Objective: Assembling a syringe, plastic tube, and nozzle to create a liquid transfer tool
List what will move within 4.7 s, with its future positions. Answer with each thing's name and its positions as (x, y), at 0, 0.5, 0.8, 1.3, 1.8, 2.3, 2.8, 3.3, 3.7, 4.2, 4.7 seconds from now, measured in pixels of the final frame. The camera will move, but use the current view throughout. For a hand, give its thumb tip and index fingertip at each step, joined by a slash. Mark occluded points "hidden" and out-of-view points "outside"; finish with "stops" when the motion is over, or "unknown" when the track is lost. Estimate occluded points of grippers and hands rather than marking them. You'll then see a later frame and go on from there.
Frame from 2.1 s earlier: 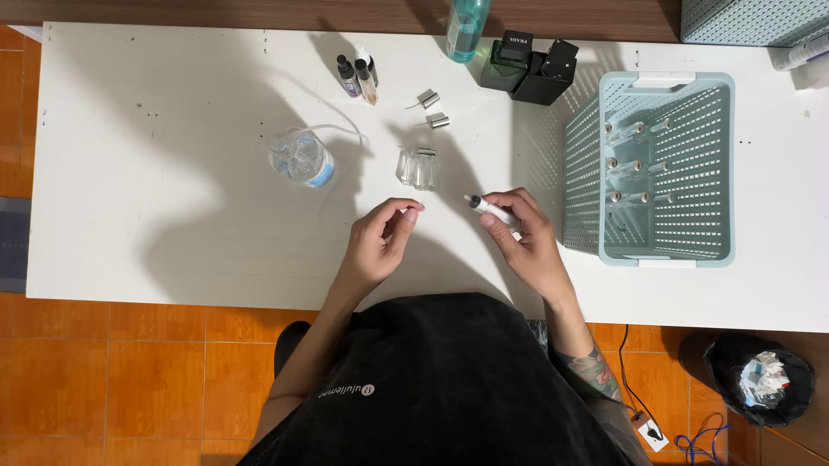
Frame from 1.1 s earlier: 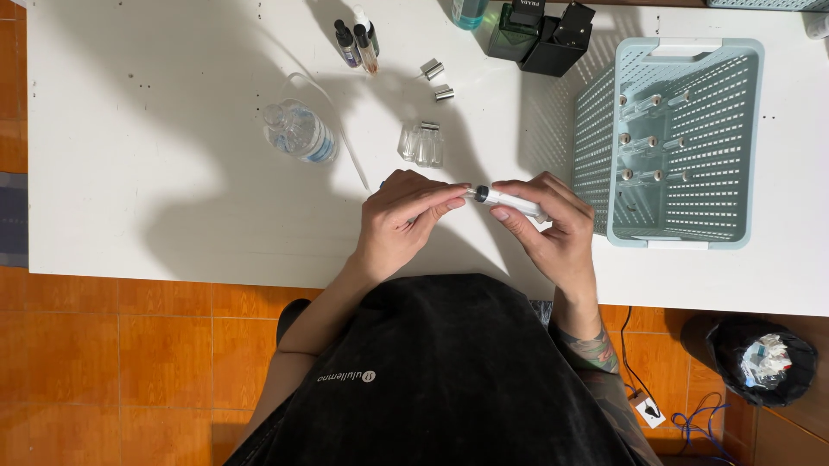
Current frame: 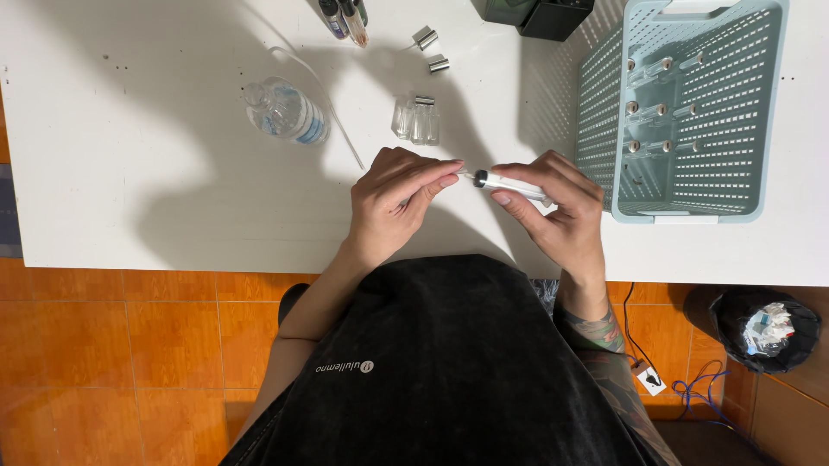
clear plastic syringe: (513, 186) (513, 186) (512, 189) (509, 189) (507, 192) (508, 205) (508, 204) (535, 198) (533, 194) stops
short clear tube with blue nozzle: (460, 171) (458, 173) (460, 176) (461, 177) (461, 181) (409, 183) (457, 195) (440, 181) (440, 175) (434, 167) (432, 166)
left hand: (444, 173)/(458, 163) (443, 175)/(455, 162) (446, 177)/(457, 168) (447, 179)/(461, 172) (447, 180)/(459, 173) (452, 191)/(459, 189) (449, 194)/(460, 186) (424, 195)/(429, 179) (423, 189)/(429, 166) (414, 190)/(415, 157) (420, 197)/(407, 146)
right hand: (491, 190)/(494, 169) (490, 189)/(493, 167) (490, 189)/(490, 170) (486, 191)/(488, 172) (485, 192)/(484, 173) (484, 207)/(486, 196) (485, 207)/(483, 191) (517, 198)/(519, 181) stops

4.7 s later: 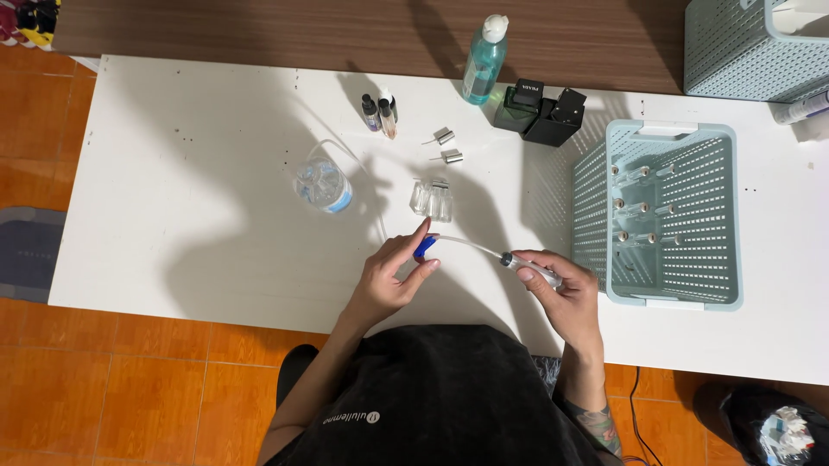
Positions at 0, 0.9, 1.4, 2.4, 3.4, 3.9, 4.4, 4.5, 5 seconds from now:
clear plastic syringe: (531, 269) (468, 278) (449, 269) (441, 257) (444, 264) (456, 269) (461, 273) stops
short clear tube with blue nozzle: (448, 238) (401, 247) (379, 244) (375, 220) (372, 226) (381, 226) stops
left hand: (436, 264)/(429, 221) (459, 281)/(468, 258) (437, 272)/(449, 257) (434, 260)/(453, 233) (436, 261)/(453, 252) (446, 259)/(461, 252) stops
right hand: (516, 268)/(519, 253) (472, 288)/(466, 248) (466, 287)/(470, 251) (462, 276)/(464, 287) (465, 281)/(467, 296) (474, 282)/(473, 297) (475, 286)/(476, 302) stops

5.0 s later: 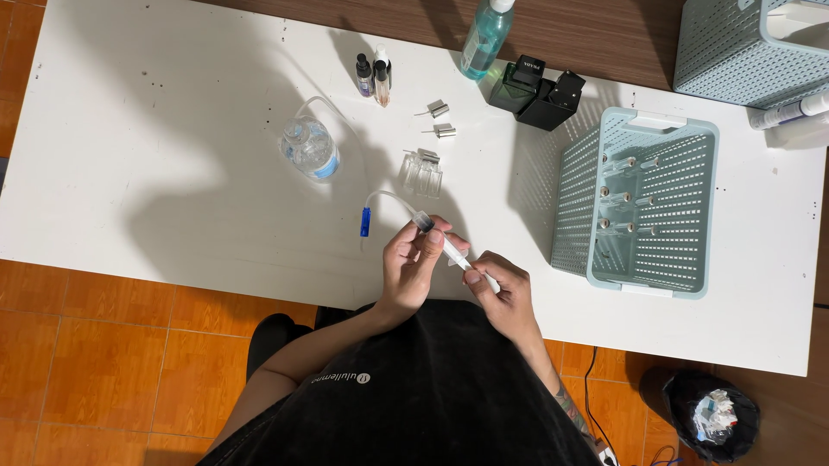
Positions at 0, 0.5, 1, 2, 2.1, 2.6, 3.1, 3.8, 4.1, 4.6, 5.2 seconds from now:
short clear tube with blue nozzle: (374, 195) (371, 194) (371, 195) (374, 194) (376, 200) (380, 197) (387, 208) (387, 222) (389, 224) (389, 227) (391, 231)
left hand: (439, 233)/(450, 232) (439, 232)/(449, 230) (437, 235)/(448, 230) (435, 237)/(450, 229) (437, 238)/(453, 232) (449, 243)/(457, 233) (460, 257)/(467, 231) (463, 270)/(474, 244) (463, 272)/(474, 248) (464, 268)/(476, 247) (465, 275)/(476, 250)
right hand: (468, 269)/(466, 285) (470, 271)/(469, 287) (470, 274)/(469, 290) (493, 295)/(484, 250) (483, 301)/(458, 258) (499, 277)/(459, 268) (507, 247)/(486, 265) (507, 250)/(494, 270) stops

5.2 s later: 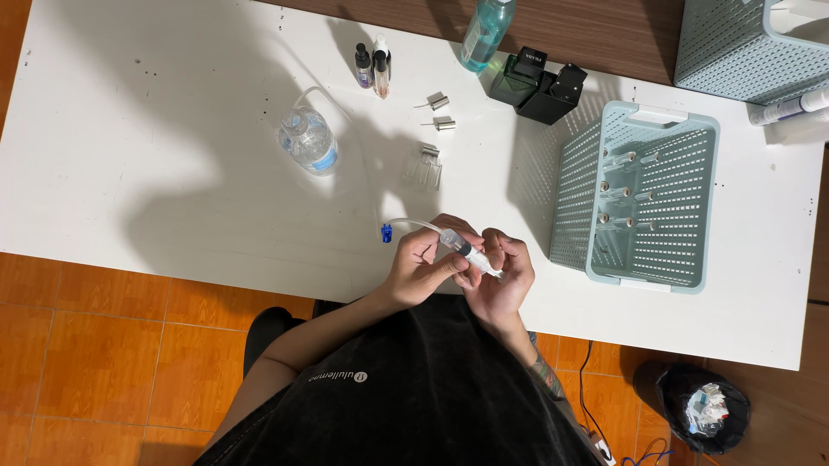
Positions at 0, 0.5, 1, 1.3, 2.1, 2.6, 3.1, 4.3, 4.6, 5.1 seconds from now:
clear plastic syringe: (469, 251) (468, 246) (468, 248) (459, 235) (420, 206) (423, 211) (426, 213) stops
short clear tube with blue nozzle: (395, 220) (396, 208) (397, 214) (385, 188) (365, 138) (373, 140) (379, 143) (386, 152) (386, 152) (370, 167)
left hand: (471, 265)/(482, 239) (480, 264)/(486, 236) (481, 262)/(485, 237) (458, 239)/(470, 222) (399, 197)/(434, 191) (411, 205)/(439, 209) (417, 212)/(444, 218) (431, 217)/(451, 226) (432, 215)/(451, 222) (400, 198)/(445, 208)
right hand: (507, 241)/(502, 266) (504, 236)/(502, 265) (504, 238)/(502, 264) (501, 234)/(482, 243) (443, 252)/(430, 259) (439, 254)/(434, 273) (442, 253)/(438, 273) (447, 246)/(448, 266) (448, 246)/(447, 265) (450, 246)/(438, 262)

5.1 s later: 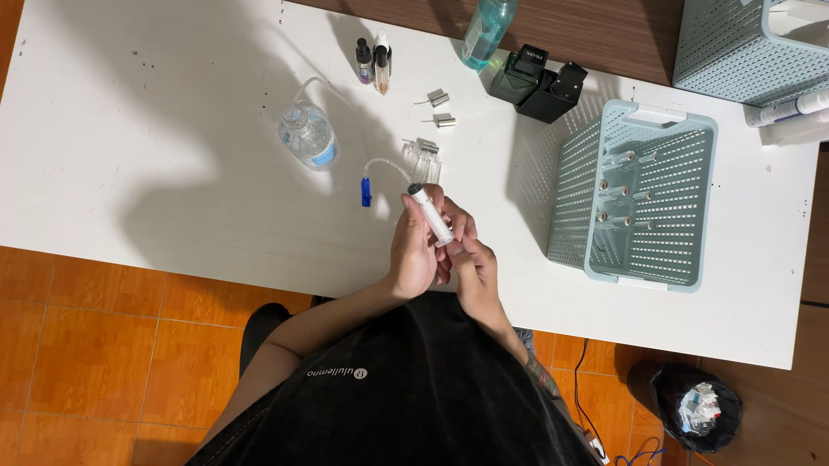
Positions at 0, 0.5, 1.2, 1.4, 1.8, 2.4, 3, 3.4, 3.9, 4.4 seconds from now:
short clear tube with blue nozzle: (370, 163) (359, 167) (354, 169) (356, 168) (365, 167) (362, 163) (361, 163) (359, 161) (356, 157) (355, 155)
left hand: (401, 195)/(446, 206) (398, 196)/(428, 200) (388, 197)/(418, 200) (392, 194)/(422, 198) (401, 193)/(430, 199) (402, 190)/(429, 194) (400, 191)/(429, 197) (396, 188)/(423, 193) (394, 183)/(419, 189) (392, 181)/(418, 187)
right hand: (450, 244)/(437, 260) (447, 239)/(436, 261) (444, 244)/(439, 267) (448, 246)/(443, 269) (456, 249)/(448, 270) (459, 249)/(455, 269) (462, 253)/(458, 273) stops

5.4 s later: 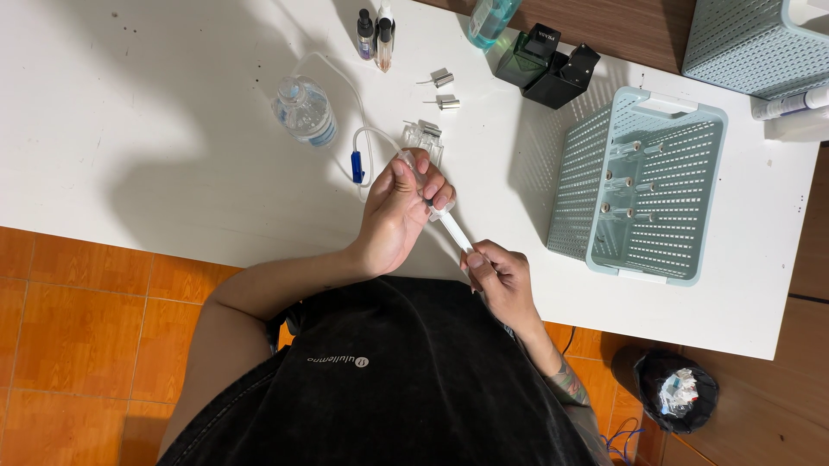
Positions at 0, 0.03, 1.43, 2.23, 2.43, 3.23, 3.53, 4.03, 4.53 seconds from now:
left hand: (398, 162)/(422, 169) (398, 162)/(422, 169) (404, 171)/(433, 173) (405, 187)/(432, 192) (407, 188)/(437, 193) (411, 184)/(442, 192) (411, 185)/(442, 194) (413, 190)/(441, 197) (416, 174)/(446, 181)

